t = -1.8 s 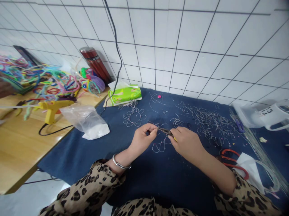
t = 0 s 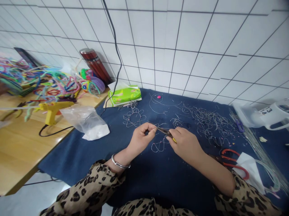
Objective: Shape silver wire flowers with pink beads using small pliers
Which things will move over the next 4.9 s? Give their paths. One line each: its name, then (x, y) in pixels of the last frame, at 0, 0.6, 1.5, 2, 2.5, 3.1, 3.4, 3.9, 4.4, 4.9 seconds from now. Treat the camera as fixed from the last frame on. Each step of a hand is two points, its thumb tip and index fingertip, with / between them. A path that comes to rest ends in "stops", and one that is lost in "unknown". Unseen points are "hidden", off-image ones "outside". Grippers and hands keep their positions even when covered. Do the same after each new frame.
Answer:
small yellow-handled pliers: (167, 133) (167, 134) (169, 133) (170, 132) (169, 133) (168, 134) (167, 134) (167, 134) (175, 129) (181, 121)
right hand: (170, 137)/(170, 135) (169, 138)/(170, 139) (170, 137)/(171, 137) (171, 136)/(172, 135) (171, 136)/(172, 135) (169, 137)/(171, 138) (168, 138)/(171, 140) (168, 138)/(170, 139) (174, 133)/(176, 134) (178, 125)/(178, 125)

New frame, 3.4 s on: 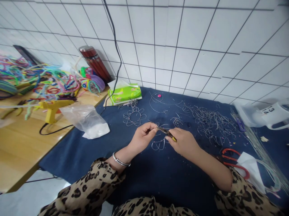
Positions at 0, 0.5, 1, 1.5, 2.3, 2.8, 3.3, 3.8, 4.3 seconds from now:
small yellow-handled pliers: (168, 133) (168, 133) (175, 128) (182, 120) (179, 120) stops
silver wire flower: (159, 137) (159, 138) (163, 136) (163, 135) (166, 135) stops
right hand: (168, 137)/(171, 139) (168, 137)/(171, 139) (174, 132)/(176, 133) (178, 124)/(178, 124) (175, 126)/(174, 125) stops

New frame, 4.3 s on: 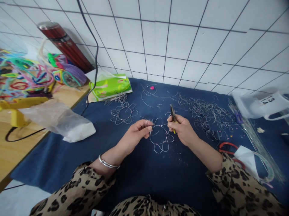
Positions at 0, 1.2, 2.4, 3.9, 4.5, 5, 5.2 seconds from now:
small yellow-handled pliers: (173, 117) (168, 122) (170, 122) (171, 123) (170, 123) (172, 121) (180, 113)
silver wire flower: (160, 135) (156, 143) (155, 142) (159, 143) (159, 144) (157, 144) (157, 146)
left hand: (152, 128)/(154, 125) (153, 129)/(154, 130) (147, 126)/(148, 130) (155, 134)/(156, 134) (156, 136)/(158, 133) (155, 136)/(156, 135) (155, 136)/(155, 136)
right hand: (169, 124)/(169, 121) (164, 130)/(165, 127) (166, 130)/(166, 126) (167, 129)/(167, 126) (165, 132)/(165, 128) (168, 127)/(168, 123) (175, 121)/(175, 118)

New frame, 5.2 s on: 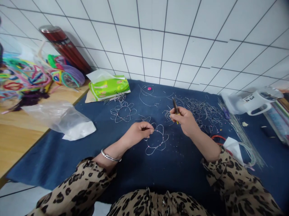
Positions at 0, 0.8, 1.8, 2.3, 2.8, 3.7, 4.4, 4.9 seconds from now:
small yellow-handled pliers: (176, 109) (183, 123) (178, 115) (160, 118) (148, 115) (153, 114) (163, 116) (167, 121)
silver wire flower: (155, 139) (157, 147) stops
left hand: (153, 131)/(153, 131) (153, 135)/(155, 138) (153, 137)/(154, 139) (152, 137)/(154, 138) (152, 137)/(153, 138) (152, 137)/(153, 138) (157, 138)/(156, 134) (148, 124)/(148, 128)
right hand: (171, 116)/(171, 113) (182, 127)/(183, 125) (181, 119)/(184, 117) (160, 122)/(163, 120) (151, 116)/(153, 115) (156, 117)/(158, 116) (165, 119)/(167, 118) (172, 123)/(171, 121)

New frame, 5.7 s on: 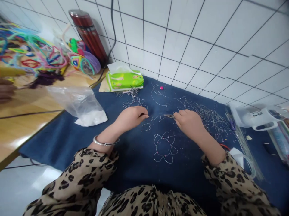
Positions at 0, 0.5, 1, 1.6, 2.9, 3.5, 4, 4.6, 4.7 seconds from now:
small yellow-handled pliers: (172, 116) (171, 114) (177, 133) (190, 142) (183, 144) (183, 145) (189, 145) (193, 135) (191, 133)
short bent silver wire piece: hidden hidden (149, 123) (176, 125) (179, 130) (180, 132) (184, 127) (183, 121) (182, 118)
left hand: (148, 115)/(149, 117) (146, 124)/(148, 125) (148, 120)/(148, 121) (177, 122)/(175, 123) (178, 124)/(176, 125) (181, 127)/(178, 127) (183, 128)/(181, 129) (182, 124)/(180, 125) (181, 122)/(179, 123)
right hand: (178, 118)/(177, 118) (175, 118)/(177, 117) (179, 136)/(179, 134) (188, 145)/(183, 143) (183, 148)/(179, 150) (184, 150)/(180, 153) (188, 148)/(183, 151) (196, 140)/(195, 137) (195, 137)/(194, 136)

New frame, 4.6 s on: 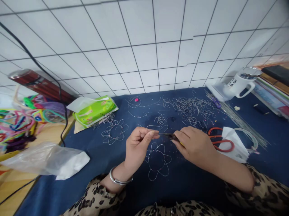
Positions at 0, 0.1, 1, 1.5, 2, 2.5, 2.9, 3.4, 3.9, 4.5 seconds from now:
small yellow-handled pliers: (171, 136) (168, 135) (163, 131) (163, 131) (164, 131) (170, 125) (165, 129) (164, 130) (164, 131) (170, 126)
short bent silver wire piece: (154, 128) (152, 126) (149, 124) (150, 125) (149, 124) (144, 123) (148, 124) (149, 125) (149, 127) (151, 127)
left hand: (153, 132)/(152, 134) (151, 130)/(150, 132) (149, 128)/(148, 128) (148, 129)/(150, 129) (147, 127)/(146, 130) (145, 125)/(143, 128) (147, 127)/(146, 130) (149, 128)/(147, 131) stops
right hand: (175, 141)/(175, 137) (172, 139)/(174, 136) (171, 133)/(168, 129) (169, 134)/(169, 131) (165, 134)/(167, 132) (167, 129)/(169, 128) (167, 132)/(168, 129) (167, 133)/(168, 131) (166, 135)/(166, 132) (167, 128)/(169, 128)

